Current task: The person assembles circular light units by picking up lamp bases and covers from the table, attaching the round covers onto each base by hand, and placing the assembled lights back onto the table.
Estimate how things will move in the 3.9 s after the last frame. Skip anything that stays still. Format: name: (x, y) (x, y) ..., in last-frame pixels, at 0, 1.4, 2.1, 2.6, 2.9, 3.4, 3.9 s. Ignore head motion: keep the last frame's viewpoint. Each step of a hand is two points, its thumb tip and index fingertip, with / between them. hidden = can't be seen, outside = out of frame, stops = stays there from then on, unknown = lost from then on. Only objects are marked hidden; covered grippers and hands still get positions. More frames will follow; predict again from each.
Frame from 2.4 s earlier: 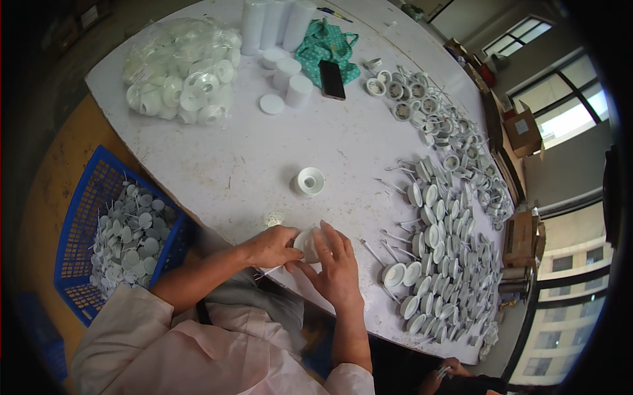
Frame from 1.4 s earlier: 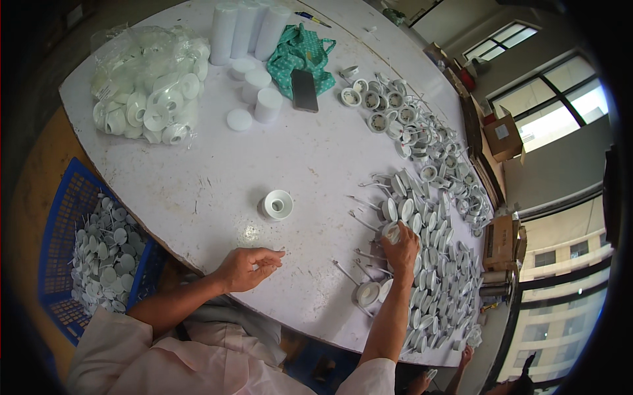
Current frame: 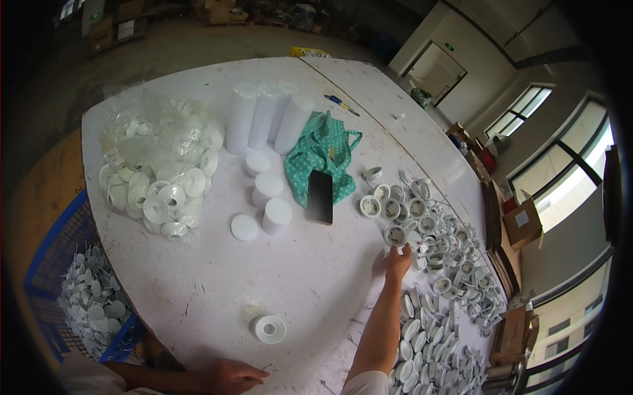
round white lamp base with wire: (396, 237) outside outside outside outside outside (221, 360)
left hand: (255, 384)/(261, 380) outside outside outside outside outside (222, 360)/(233, 352)
right hand: (394, 247)/(408, 244) outside/(322, 394) outside outside outside outside/(305, 383) (269, 333)/(299, 313)

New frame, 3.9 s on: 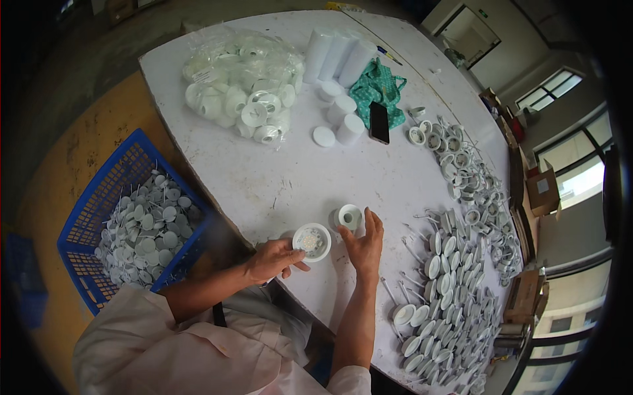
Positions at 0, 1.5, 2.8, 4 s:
round white lamp base with wire: (312, 242) (321, 249) (339, 258) (331, 273)
white conical reflector cover: (349, 216) (378, 248) (379, 273) (373, 269)
left hand: (302, 254)/(309, 249) (309, 260)/(316, 255) (330, 266)/(335, 261) (335, 277)/(333, 269)
right hand: (341, 230)/(368, 211) (362, 254)/(386, 244) (364, 282)/(393, 267) (365, 280)/(375, 258)

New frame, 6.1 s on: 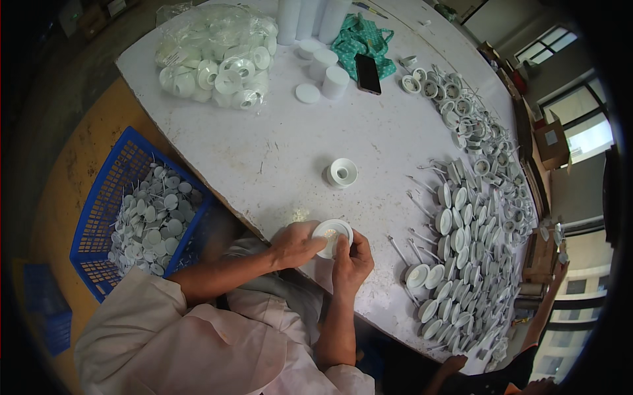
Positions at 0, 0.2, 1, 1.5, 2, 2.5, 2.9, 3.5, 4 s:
round white lamp base with wire: (332, 239) (333, 239) (339, 258) (407, 310) (406, 303) (412, 295) (415, 292) stops
white conical reflector cover: (332, 238) (333, 238) (339, 258) (407, 310) (406, 303) (412, 295) (415, 292) stops
round white lamp with wire: (416, 276) (416, 276) (416, 276) (416, 276) (415, 275) (420, 260) (429, 253) stops
left hand: (321, 240)/(324, 238) (321, 243)/(325, 240) (329, 267)/(335, 258) (352, 293)/(363, 279) (401, 276)/(408, 273) (405, 267)/(411, 259) (414, 262)/(420, 255) (390, 261)/(399, 255) (379, 244)/(381, 241)
right hand: (340, 240)/(344, 233) (341, 239)/(344, 234) (329, 272)/(356, 249) (391, 310)/(415, 305) (393, 303)/(415, 300) (399, 297)/(421, 293) (402, 294)/(424, 292) (430, 297)/(446, 291) (462, 176)/(476, 167)

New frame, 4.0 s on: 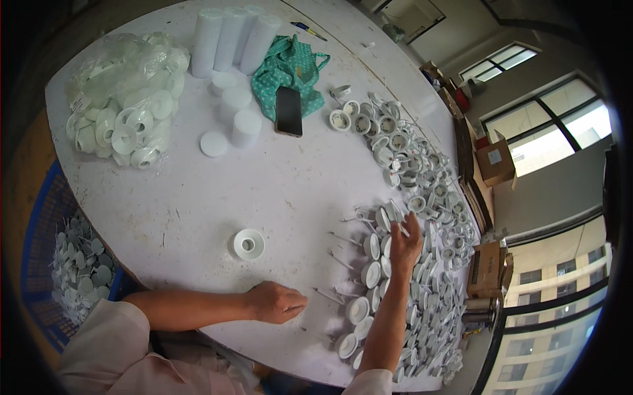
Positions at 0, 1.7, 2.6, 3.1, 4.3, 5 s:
round white lamp base with wire: hidden (327, 200) (348, 208) (321, 272) (292, 306) (266, 296)
left hand: (300, 307)/(302, 305) (307, 313)/(305, 311) (311, 312)/(311, 308) (301, 267)/(322, 284) (282, 325)/(291, 305) (254, 304)/(258, 296)
right hand: (395, 226)/(412, 215) (331, 185)/(350, 167) (371, 200)/(365, 199) (330, 313)/(329, 295) (301, 324)/(317, 314) (271, 303)/(279, 300)

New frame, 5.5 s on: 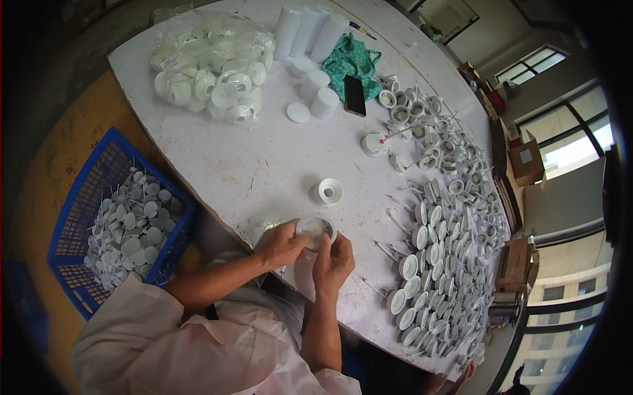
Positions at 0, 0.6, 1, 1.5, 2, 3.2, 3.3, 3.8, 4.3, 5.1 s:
round white lamp base with wire: (315, 232) (297, 217) (298, 218) (304, 223) (310, 235) (331, 246) (337, 248) (411, 227) (415, 220) (414, 221)
white conical reflector cover: (329, 192) (331, 191) (338, 191) (313, 226) (310, 234) (330, 246) (336, 248) (411, 227) (414, 220) (414, 221)
left hand: (304, 234)/(310, 233) (291, 227)/(298, 220) (292, 228)/(300, 221) (296, 229)/(302, 227) (298, 240)/(299, 236) (312, 251)/(314, 247) (318, 253)/(318, 251) (335, 246)/(339, 232) (332, 247)/(333, 244) (332, 246)/(333, 244)
right hand: (325, 238)/(331, 232) (324, 202)/(347, 187) (330, 202)/(353, 187) (303, 244)/(327, 214) (320, 237)/(327, 222) (324, 257)/(347, 235) (321, 262)/(344, 235) (395, 235)/(414, 219) (402, 226)/(418, 217) (405, 163)/(405, 163)

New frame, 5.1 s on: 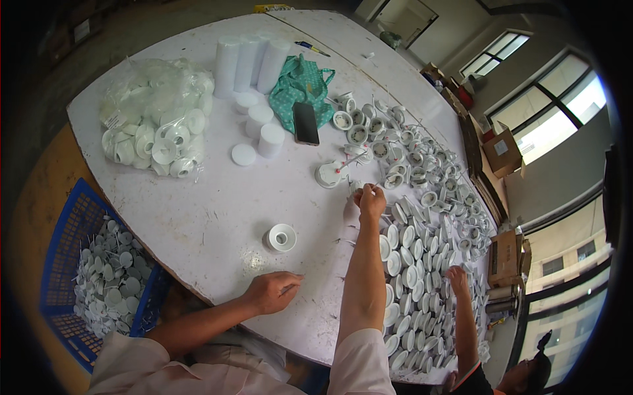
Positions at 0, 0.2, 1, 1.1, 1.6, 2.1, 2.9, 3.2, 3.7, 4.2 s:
round white lamp base with wire: (361, 196) (368, 197) (303, 294) (297, 289) (287, 280) (261, 261) (242, 245) (245, 257) (250, 262) (250, 266)
white conical reflector cover: (282, 237) (282, 237) (282, 237) (282, 237) (282, 237) (282, 237) (282, 237) (285, 235) (291, 235) (270, 269)
left hand: (296, 288)/(296, 285) (296, 288)/(297, 283) (283, 277)/(308, 287) (279, 279)/(302, 282) (281, 295)/(286, 273) (262, 279)/(266, 259) (241, 264)/(244, 246) (242, 273)/(248, 256) (249, 277)/(254, 259) (249, 280)/(254, 264)
right hand: (366, 185)/(368, 185) (375, 189)/(374, 188) (275, 318)/(275, 309) (268, 323)/(270, 313) (267, 326)/(264, 313) (274, 315)/(273, 305) (284, 288)/(292, 277) (283, 248)/(307, 228) (290, 243)/(309, 227) (272, 281)/(288, 253)

